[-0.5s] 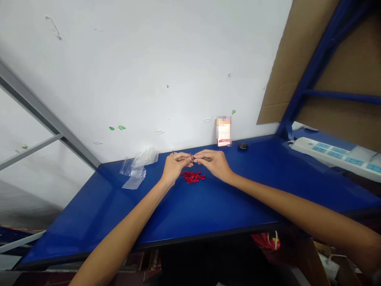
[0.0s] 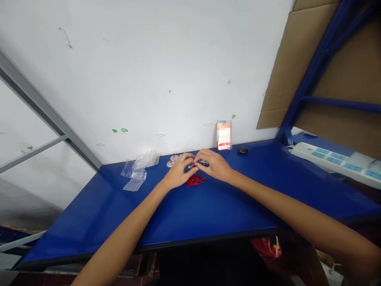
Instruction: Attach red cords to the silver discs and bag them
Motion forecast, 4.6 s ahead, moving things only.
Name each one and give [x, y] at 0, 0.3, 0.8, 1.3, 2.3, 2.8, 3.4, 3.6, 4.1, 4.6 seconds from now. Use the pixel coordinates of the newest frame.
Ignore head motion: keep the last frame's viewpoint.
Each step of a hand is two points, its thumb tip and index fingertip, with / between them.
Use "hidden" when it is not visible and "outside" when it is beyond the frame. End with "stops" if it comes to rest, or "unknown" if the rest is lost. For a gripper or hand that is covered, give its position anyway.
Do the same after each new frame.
silver disc: [194, 164] [187, 161] [185, 158] [187, 160] [181, 159] [175, 159] hidden hidden hidden hidden
short red cord: hidden hidden hidden hidden hidden hidden hidden [184, 175] [189, 169] [193, 163]
left hand: [198, 168]/[199, 164] [189, 159]/[192, 163] [184, 155]/[188, 156] [187, 156]/[190, 158] [182, 154]/[184, 157] [175, 157]/[176, 159] [182, 179]/[187, 174] [182, 174]/[185, 176] [188, 164]/[185, 164] [194, 165]/[195, 163]
right hand: [197, 164]/[194, 166] [217, 130]/[217, 127] [226, 122]/[232, 119] [227, 126]/[232, 119] [226, 129]/[232, 119] [211, 155]/[208, 153] [209, 162]/[206, 163] [210, 158]/[206, 160] [205, 161]/[200, 157] [199, 161]/[203, 158]

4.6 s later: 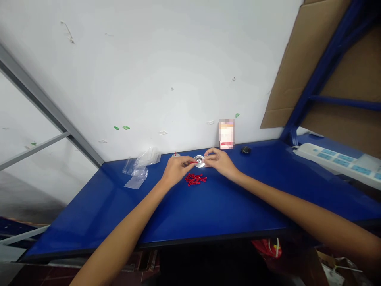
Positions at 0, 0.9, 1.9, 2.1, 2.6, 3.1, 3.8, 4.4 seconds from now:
silver disc: [199, 160] [198, 162] [196, 162] [198, 162] [200, 162] [198, 169] [175, 159] hidden
left hand: [196, 164]/[197, 163] [194, 164]/[196, 163] [199, 164]/[198, 163] [200, 164]/[197, 163] [199, 163]/[198, 159] [200, 166]/[200, 168] [183, 157]/[185, 155] [193, 173]/[198, 173]
right hand: [201, 161]/[205, 157] [199, 165]/[202, 162] [199, 165]/[197, 162] [202, 162]/[198, 161] [205, 162]/[204, 162] [201, 166]/[200, 167] [203, 172]/[201, 173] [203, 174]/[199, 175]

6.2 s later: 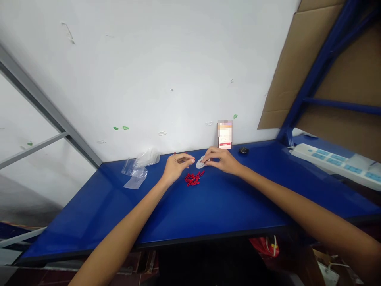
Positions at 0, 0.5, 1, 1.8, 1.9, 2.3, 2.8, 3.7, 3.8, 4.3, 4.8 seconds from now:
left hand: [195, 161]/[195, 160] [200, 167]/[200, 167] [199, 164]/[199, 163] [198, 164]/[198, 163] [198, 164]/[198, 164] [196, 163]/[195, 161] [197, 163]/[193, 161] [199, 163]/[196, 160] [199, 162]/[197, 160] [197, 163]/[199, 165] [198, 162]/[197, 162]

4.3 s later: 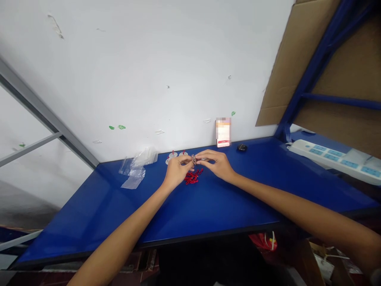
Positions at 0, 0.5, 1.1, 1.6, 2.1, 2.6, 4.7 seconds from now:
silver disc: [194, 160] [194, 160] [194, 160] [196, 158] [199, 163] [173, 160] [176, 158]
silver disc: hidden hidden hidden hidden hidden [204, 157] [203, 148]
left hand: [195, 161]/[197, 163] [197, 160]/[195, 160] [197, 161]/[196, 161] [196, 158]/[196, 161] [200, 164]/[200, 162] [175, 154]/[175, 154] unknown
right hand: [198, 163]/[195, 159] [198, 163]/[195, 161] [198, 162]/[196, 161] [202, 157]/[199, 157] [202, 160]/[198, 162] [205, 160]/[202, 157] [208, 151]/[204, 149]

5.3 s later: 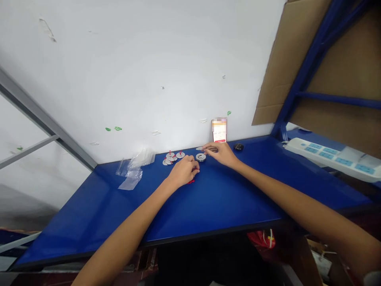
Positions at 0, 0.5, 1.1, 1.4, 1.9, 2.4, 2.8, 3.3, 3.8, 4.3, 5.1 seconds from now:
silver disc: [200, 149] [196, 155] [193, 157] [193, 158] [191, 158] [192, 159] [192, 159] [192, 159] [192, 160] [195, 158] [172, 158]
short red cord: hidden [189, 155] [191, 159] [192, 158] [193, 159] [194, 160] [194, 160] [194, 159] [194, 160] [197, 158] hidden
left hand: [197, 170]/[198, 171] [191, 158]/[188, 157] [192, 159]/[194, 157] [192, 159]/[193, 160] [194, 158]/[194, 159] [196, 161]/[195, 160] [196, 163]/[195, 162] [195, 161]/[194, 162] [195, 162]/[193, 162] [193, 159]/[192, 156] [173, 153]/[173, 153]
right hand: [205, 151]/[201, 150] [202, 158]/[197, 155] [197, 161]/[193, 159] [197, 161]/[192, 158] [195, 161]/[193, 158] [195, 161]/[192, 159] [196, 160]/[193, 158] [195, 162]/[193, 158] [196, 162]/[193, 160] [200, 158]/[197, 159] [203, 162]/[198, 159]

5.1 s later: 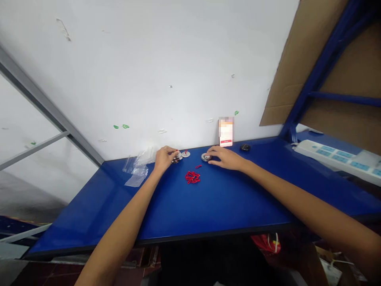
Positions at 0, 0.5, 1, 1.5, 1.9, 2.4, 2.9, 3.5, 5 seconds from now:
short red cord: [198, 167] [198, 167] [193, 159] [188, 150] [199, 157] [198, 159] [200, 160] [204, 160] hidden
left hand: [179, 151]/[179, 152] [187, 153]/[188, 152] [196, 161]/[197, 162] [192, 154]/[191, 152] [198, 158]/[201, 157] [197, 158]/[199, 157] [201, 160]/[198, 160] [199, 158]/[200, 158] [189, 162]/[192, 162]
right hand: [210, 161]/[204, 158] [211, 153]/[206, 154] [209, 155]/[204, 153] [205, 157]/[203, 157] [202, 157]/[205, 153] [202, 160]/[198, 154] [202, 161]/[200, 159] [206, 161]/[204, 162] [210, 160]/[206, 159]

